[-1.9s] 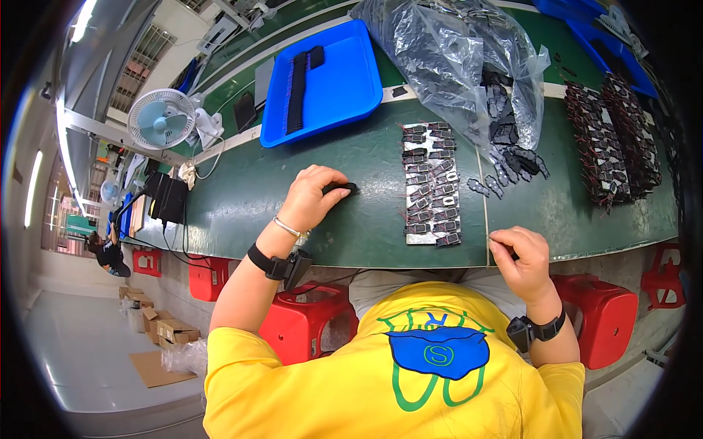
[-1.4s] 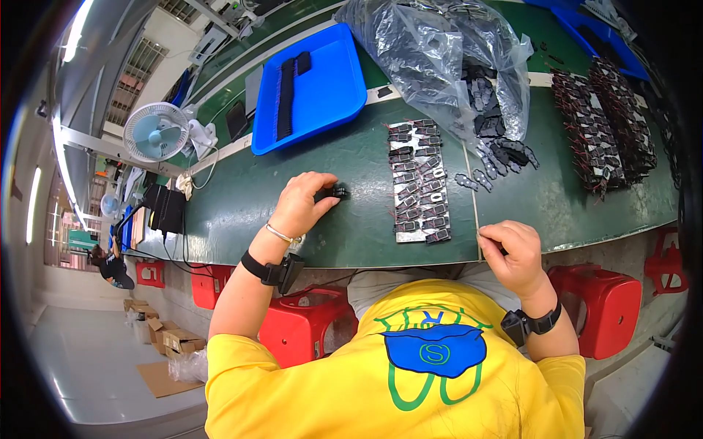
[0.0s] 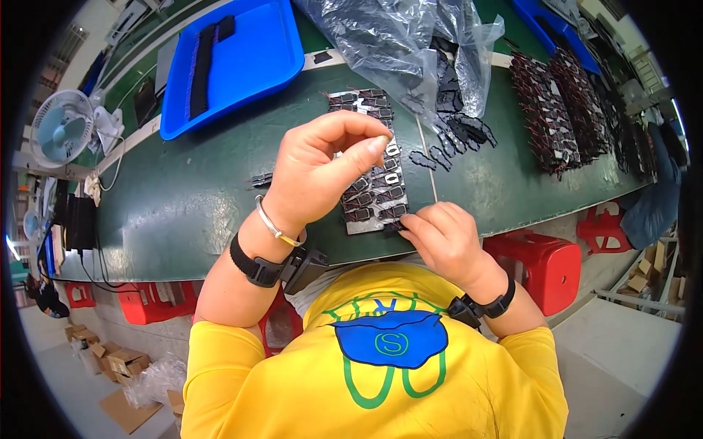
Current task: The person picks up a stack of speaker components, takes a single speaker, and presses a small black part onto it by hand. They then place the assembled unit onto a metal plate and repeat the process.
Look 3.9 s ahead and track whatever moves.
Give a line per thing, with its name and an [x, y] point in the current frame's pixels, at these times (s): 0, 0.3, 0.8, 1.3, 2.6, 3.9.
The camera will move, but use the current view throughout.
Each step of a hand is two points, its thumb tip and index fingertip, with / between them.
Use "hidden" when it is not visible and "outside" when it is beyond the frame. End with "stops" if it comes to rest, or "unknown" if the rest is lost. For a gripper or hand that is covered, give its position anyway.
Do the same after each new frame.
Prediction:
small black wired speaker: [393, 227] [419, 204] [377, 125] [386, 135] [382, 132] [396, 142]
left hand: [381, 148]/[386, 133] [383, 138]/[389, 129] [364, 123]/[374, 113] [376, 140]/[379, 124] [361, 114]/[370, 121] [368, 131]/[379, 142]
right hand: [410, 234]/[409, 222] [423, 213]/[422, 199] [388, 132]/[386, 120] [389, 153]/[388, 125] [395, 143]/[394, 126] [398, 160]/[404, 133]

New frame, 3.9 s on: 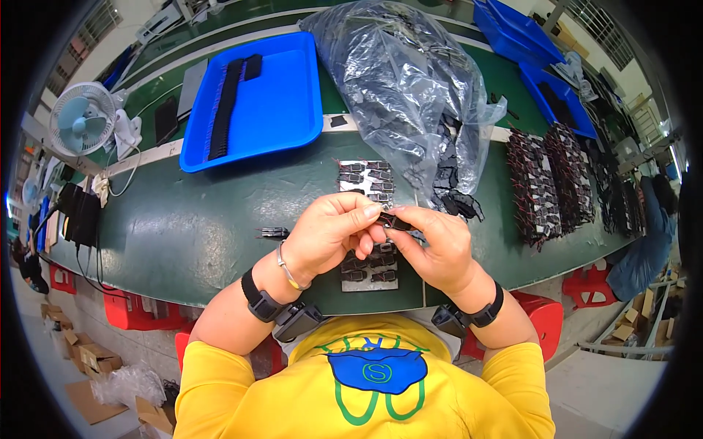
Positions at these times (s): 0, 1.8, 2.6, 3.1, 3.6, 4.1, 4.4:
small black wired speaker: [393, 221] [405, 232] [406, 324] [413, 360] [417, 350] [396, 324] [407, 322]
flat black plastic cover: hidden [424, 226] [443, 295] [423, 342] [420, 329] [416, 333] [412, 324]
left hand: [370, 206]/[378, 217] [378, 214]/[383, 224] [396, 299]/[403, 307] [405, 343]/[405, 345] [409, 341]/[408, 337] [395, 317]/[394, 316] [398, 316]/[398, 314]
right hand: [393, 234]/[401, 213] [434, 227]/[431, 217] [446, 298]/[457, 296] [419, 346]/[426, 345] [417, 332]/[422, 320] [427, 335]/[432, 324] [418, 329]/[422, 318]

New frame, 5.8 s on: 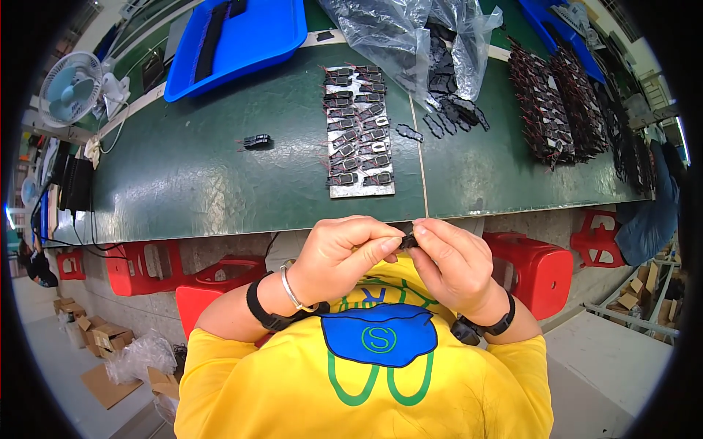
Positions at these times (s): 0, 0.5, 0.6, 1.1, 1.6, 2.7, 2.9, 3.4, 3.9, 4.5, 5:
small black wired speaker: [406, 241] [398, 246] [396, 246] [393, 249] [397, 254] [396, 253] [396, 252] [389, 259] [384, 245] [392, 251] [389, 266]
flat black plastic cover: [409, 239] [399, 243] [397, 244] [393, 247] [397, 253] [396, 252] [396, 251] [389, 258] [384, 243] [392, 250] [388, 265]
left hand: [389, 246]/[399, 240] [394, 261]/[393, 243] [391, 257]/[388, 243] [375, 256]/[374, 247] [383, 260]/[385, 250] [382, 246]/[381, 245] [382, 245]/[381, 244] [384, 265]/[383, 255] [372, 254]/[371, 240] [374, 256]/[378, 244] [371, 268]/[379, 258]
right hand: [420, 246]/[421, 229] [418, 248]/[416, 234] [415, 249]/[414, 234] [401, 264]/[406, 236] [404, 266]/[410, 251] unknown

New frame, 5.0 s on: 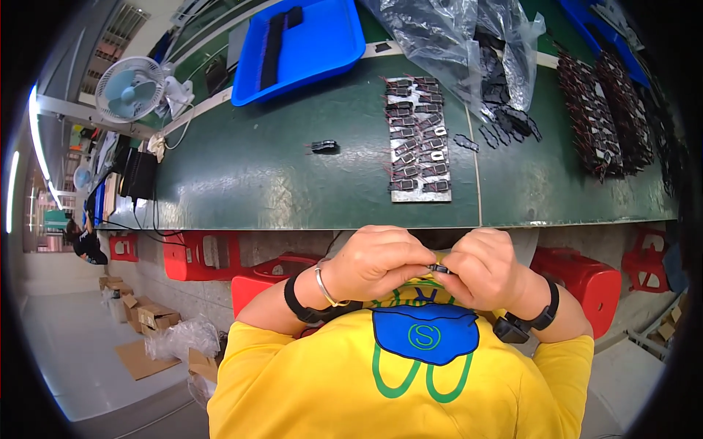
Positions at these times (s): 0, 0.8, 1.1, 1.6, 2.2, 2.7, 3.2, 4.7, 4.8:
small black wired speaker: [438, 269] [327, 161] [326, 154] stops
small black wired speaker: [404, 184] [404, 184] [404, 184] [404, 184] [399, 195] [402, 206] [415, 235] [424, 237] [423, 236]
flat black plastic cover: [438, 268] [327, 160] [326, 153] stops
left hand: [422, 270]/[430, 261] [317, 169]/[316, 160] [312, 163]/[308, 151] [347, 205]/[346, 196] [386, 207]/[381, 192] [386, 215]/[381, 201] [403, 244]/[398, 228] [416, 241]/[415, 236] [415, 240]/[413, 235]
right hand: [437, 274]/[448, 263] [474, 211]/[477, 205] [477, 210]/[481, 205] [435, 202]/[437, 188] [416, 203]/[417, 191] [416, 222]/[418, 191] [424, 245]/[424, 224] [431, 250]/[432, 231] [432, 249]/[434, 232]

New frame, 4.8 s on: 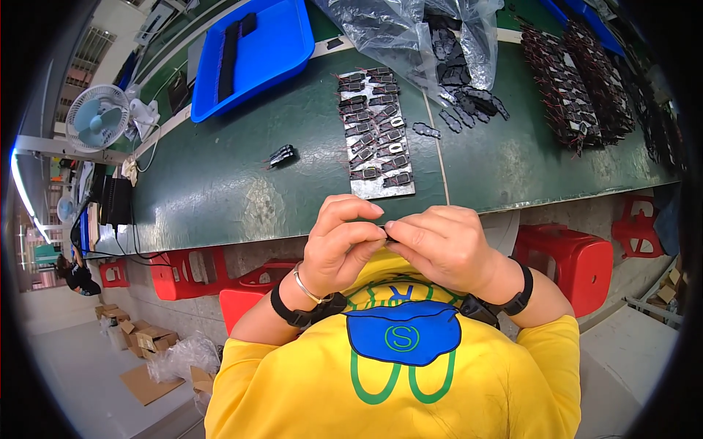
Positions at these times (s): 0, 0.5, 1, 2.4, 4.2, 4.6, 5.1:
small black wired speaker: [388, 233] [383, 224] [385, 224] [392, 218] [389, 223] [401, 264] [406, 258]
flat black plastic cover: [426, 131] [426, 131] [426, 131] [426, 131] [422, 132] [426, 175] [413, 233]
left hand: [381, 237]/[378, 233] [376, 231]/[374, 213] [380, 222]/[376, 218] [370, 208]/[382, 210] [362, 214]/[369, 214] [378, 239]/[387, 243] [388, 239]/[396, 244]
right hand: [400, 245]/[398, 228] [405, 235]/[400, 221] [413, 240]/[400, 220] [413, 232]/[407, 218] [431, 136]/[424, 122] [440, 177]/[442, 166] [420, 242]/[417, 237]

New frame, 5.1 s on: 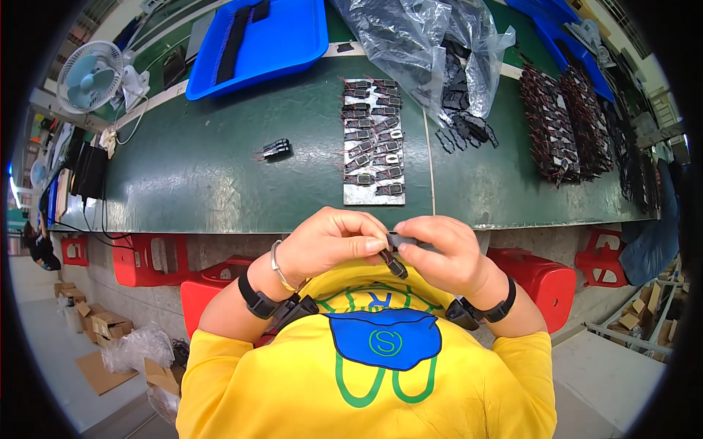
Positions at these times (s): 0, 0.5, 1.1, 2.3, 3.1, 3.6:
small black wired speaker: [394, 264] [396, 261] [391, 237] [391, 247] [381, 248] [384, 251]
flat black plastic cover: [404, 241] [397, 237] [395, 233] [392, 244] [384, 246] [387, 250]
left hand: [378, 245]/[385, 250] [383, 251]/[385, 246] [375, 223]/[383, 223] [383, 259]/[384, 244] [368, 253]/[366, 242] [373, 254]/[374, 238]
right hand: [406, 251]/[406, 245] [406, 243]/[410, 229] [401, 245]/[409, 232] [405, 246]/[407, 237] [390, 259]/[392, 238] [395, 261]/[401, 250]

